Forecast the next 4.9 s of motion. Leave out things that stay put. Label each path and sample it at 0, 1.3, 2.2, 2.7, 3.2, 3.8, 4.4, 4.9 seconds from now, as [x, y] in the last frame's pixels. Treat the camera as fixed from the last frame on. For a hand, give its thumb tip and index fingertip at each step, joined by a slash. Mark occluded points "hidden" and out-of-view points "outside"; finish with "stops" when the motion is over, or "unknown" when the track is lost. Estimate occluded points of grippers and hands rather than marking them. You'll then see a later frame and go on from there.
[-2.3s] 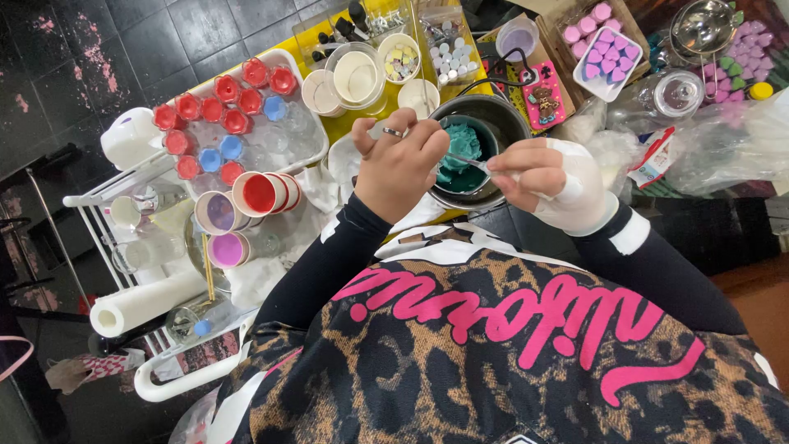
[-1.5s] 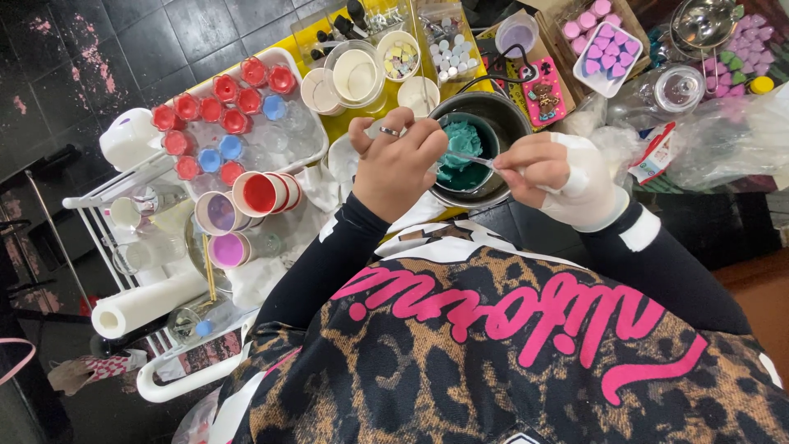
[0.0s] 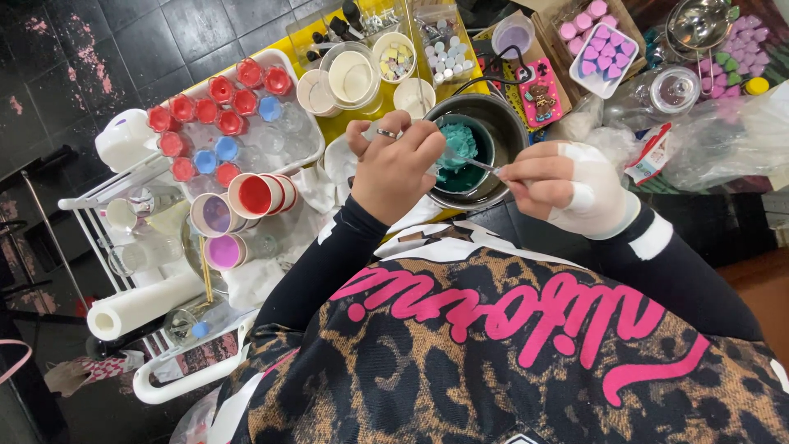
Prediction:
white-handled metal spatula: [512, 176] [516, 172] [528, 163] [534, 147] [524, 153] [531, 150] [537, 141] [537, 137]
right hand: [511, 183]/[524, 187] [516, 173]/[536, 178] [535, 163]/[564, 168] [558, 132]/[583, 137] [542, 145]/[570, 151] [550, 144]/[578, 151] [563, 127]/[586, 131] [560, 124]/[583, 132]

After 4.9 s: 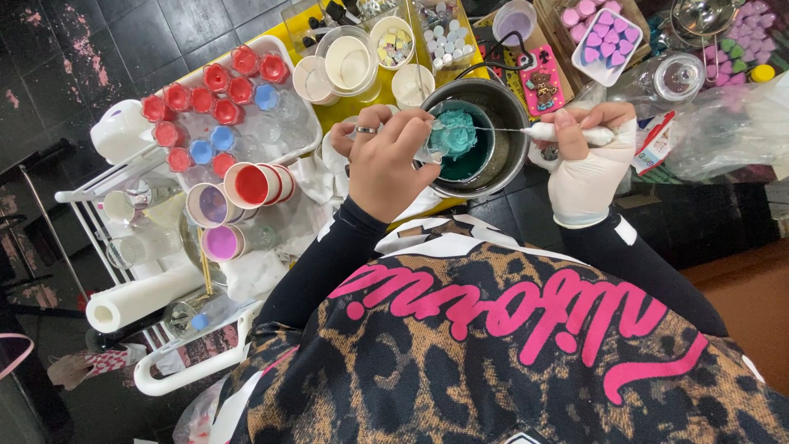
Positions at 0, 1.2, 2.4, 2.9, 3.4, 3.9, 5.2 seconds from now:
small clear glass mold: [430, 147] [438, 152] [441, 152] [435, 155] [434, 156] [432, 156] [431, 164]
white-handled metal spatula: [540, 131] [509, 172] [512, 170] [515, 166] [517, 168] [531, 166] [502, 182]
left hand: [430, 162]/[427, 136] [433, 161]/[434, 141] [427, 153]/[438, 139] [434, 164]/[433, 139] [431, 162]/[434, 137] [431, 164]/[432, 137] [434, 179]/[430, 145]
right hand: [564, 117]/[587, 125] [507, 171]/[535, 182] [514, 168]/[544, 179] [522, 165]/[548, 171] [525, 168]/[553, 175] [547, 167]/[578, 176] [501, 188]/[527, 187]

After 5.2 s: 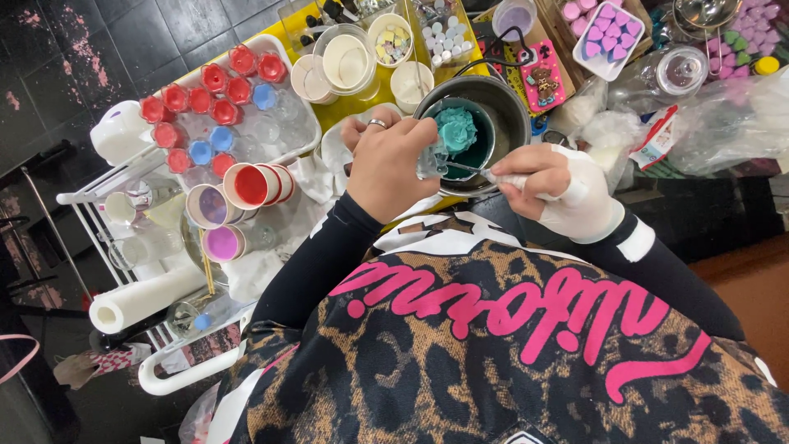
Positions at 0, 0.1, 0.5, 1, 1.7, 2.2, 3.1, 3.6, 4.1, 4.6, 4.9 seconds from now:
small clear glass mold: [430, 162] [428, 161] [427, 162] [425, 163] [425, 160] [425, 161] [425, 157] [427, 155] [428, 154] [428, 151] [425, 145]
white-handled metal spatula: [502, 179] [504, 173] [508, 174] [518, 168] [501, 167] [499, 172] [508, 154] [512, 156] [496, 180] [498, 185] [549, 131]
right hand: [501, 184]/[527, 183] [507, 179]/[533, 182] [514, 183]/[544, 181] [526, 172]/[556, 173] [506, 174]/[535, 173] [504, 179]/[533, 181] [513, 162]/[538, 158] [514, 166]/[540, 164] [491, 188]/[511, 193] [491, 199]/[509, 205] [564, 145]/[606, 133]

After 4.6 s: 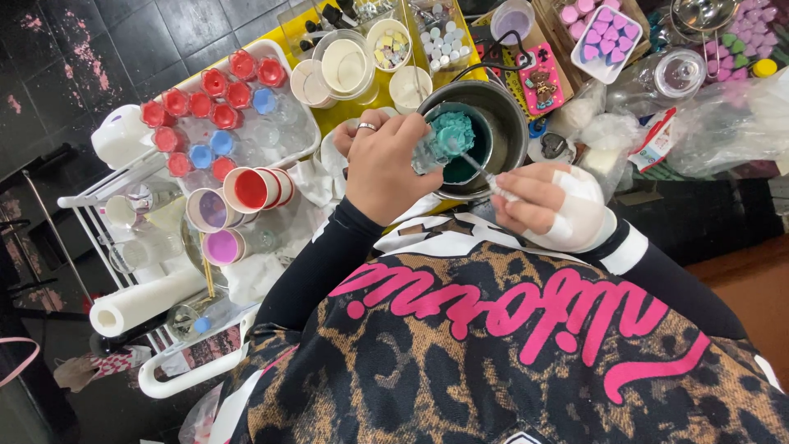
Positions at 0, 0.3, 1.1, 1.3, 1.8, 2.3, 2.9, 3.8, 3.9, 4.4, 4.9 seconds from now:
small clear glass mold: [428, 153] [425, 147] [434, 158] [434, 159] [434, 160] [432, 171] [433, 189] [432, 185] [433, 183] [441, 181] [443, 193]
white-handled metal spatula: [498, 186] [548, 132] [518, 182] [514, 186] [516, 175] [529, 168] [528, 166] [528, 173] [524, 171] [531, 185] [534, 155]
left hand: [437, 170]/[424, 137] [425, 167]/[425, 131] [434, 174]/[427, 145] [435, 174]/[428, 147] [432, 177]/[430, 146] [444, 197]/[429, 153] [438, 219]/[435, 171] [439, 215]/[437, 167] [438, 213]/[435, 167] [447, 210]/[442, 161] [444, 221]/[446, 175]
right hand: [491, 200]/[509, 206] [563, 147]/[606, 135] [518, 194]/[550, 197] [512, 198]/[543, 200] [517, 184]/[548, 183] [543, 175]/[581, 161] [544, 165]/[577, 154] [543, 178]/[575, 170] [534, 181]/[569, 173] [549, 199]/[578, 189] [550, 158]/[580, 143]

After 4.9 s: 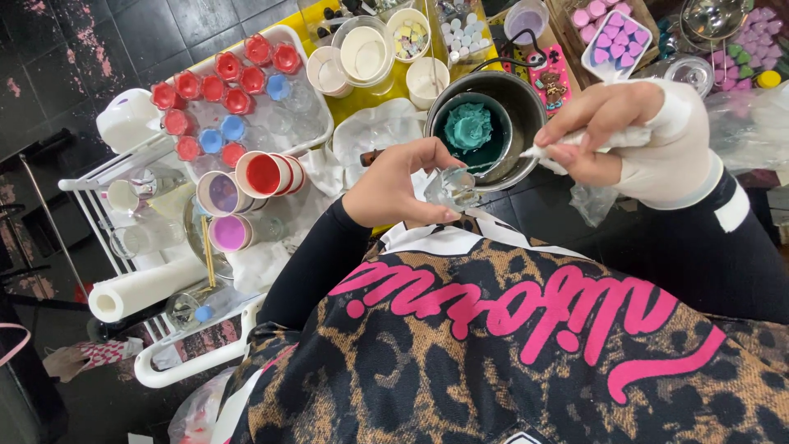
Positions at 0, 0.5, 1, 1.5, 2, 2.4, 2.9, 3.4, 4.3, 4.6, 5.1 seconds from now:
small clear glass mold: [450, 189] [453, 191] [452, 193] [451, 191] [450, 187] [453, 185] [455, 168] [443, 163] [437, 174] stops
white-handled metal spatula: [545, 152] [539, 161] [543, 169] [540, 170] [546, 157] [547, 177] [532, 185] [481, 222] [492, 262] [501, 243] [492, 252]
left hand: [450, 216]/[453, 171] [452, 220]/[453, 173] [452, 220]/[451, 176] [451, 222]/[454, 174] [448, 218]/[452, 173] [450, 214]/[456, 165] [460, 200]/[444, 152] [457, 185]/[428, 145] [454, 180]/[419, 165] [457, 184]/[420, 162] [456, 185]/[425, 160]
right hand: [560, 156]/[592, 141] [558, 169]/[596, 154] [559, 177]/[597, 166] [560, 179]/[593, 166] [568, 168]/[598, 156] [554, 188]/[592, 182] [522, 203]/[558, 198] [479, 258]/[495, 266] [521, 321]/[531, 313] [517, 291]/[539, 287] [519, 308]/[527, 298]

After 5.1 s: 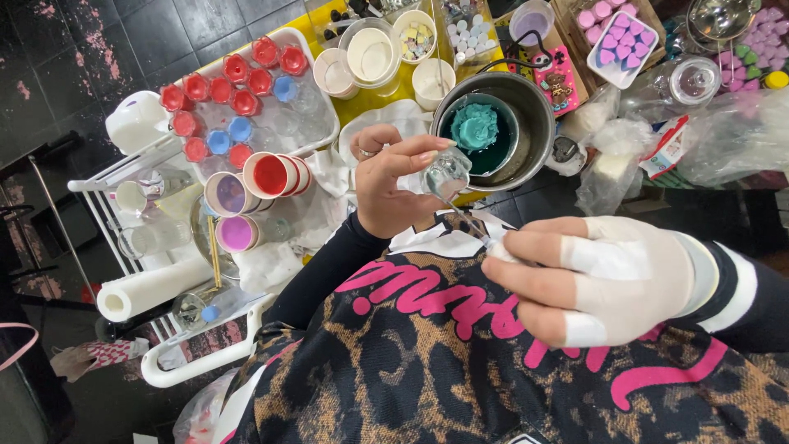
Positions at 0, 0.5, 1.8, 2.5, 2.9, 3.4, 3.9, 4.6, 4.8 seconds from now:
white-handled metal spatula: [496, 249] [563, 196] [569, 212] [551, 215] [537, 215] [516, 219] [490, 232] [525, 208] [516, 193]
left hand: [459, 184]/[429, 158] [458, 199]/[432, 156] [462, 170]/[431, 169] [463, 186]/[458, 145] [460, 182]/[458, 141] [465, 185]/[456, 144] [453, 191]/[423, 160] [466, 181]/[432, 161] [465, 175]/[434, 158]
right hand: [522, 305]/[531, 295] [581, 203]/[631, 207] [592, 225]/[643, 230] [567, 227]/[613, 233] [544, 223]/[585, 232] [529, 242]/[556, 247] [507, 274]/[529, 276] [529, 225]/[552, 226] [526, 217]/[531, 213]

